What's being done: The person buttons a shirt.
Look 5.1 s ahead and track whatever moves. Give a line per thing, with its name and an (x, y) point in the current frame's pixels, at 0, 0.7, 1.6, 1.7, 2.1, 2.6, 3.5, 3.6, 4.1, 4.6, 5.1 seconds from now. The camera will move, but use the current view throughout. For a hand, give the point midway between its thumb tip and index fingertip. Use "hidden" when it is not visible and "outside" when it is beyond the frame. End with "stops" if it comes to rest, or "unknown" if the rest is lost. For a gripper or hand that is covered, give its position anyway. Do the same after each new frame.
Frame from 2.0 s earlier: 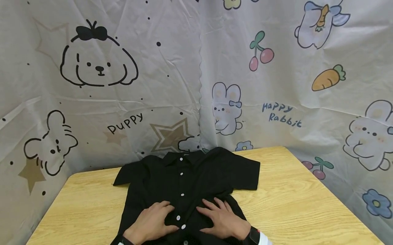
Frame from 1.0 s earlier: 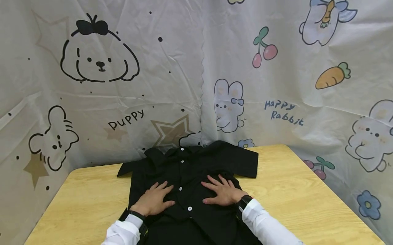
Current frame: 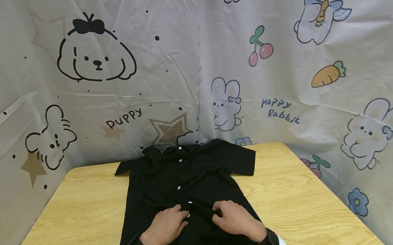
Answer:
left hand: (186, 217) (185, 217) (192, 214) (193, 214) (193, 206) (191, 203) (194, 222) (194, 222) (192, 220) (192, 219) (190, 216)
right hand: (208, 211) (202, 207) (206, 215) (203, 214) (192, 209) (192, 211) (194, 219) (195, 219) (195, 217) stops

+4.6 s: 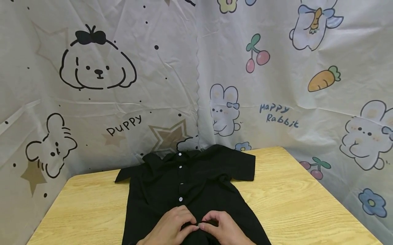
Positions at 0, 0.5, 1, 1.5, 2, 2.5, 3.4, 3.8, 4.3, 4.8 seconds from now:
black short-sleeved shirt: (182, 198) (182, 199) (182, 200) (182, 200) (182, 200) (181, 200) (184, 208) (185, 207) stops
left hand: (193, 225) (190, 222) (191, 221) (189, 234) (149, 183) (150, 190) (143, 209) (146, 181) stops
right hand: (196, 221) (194, 222) (194, 221) (194, 239) (203, 187) (202, 180) (207, 194) (195, 174) unknown

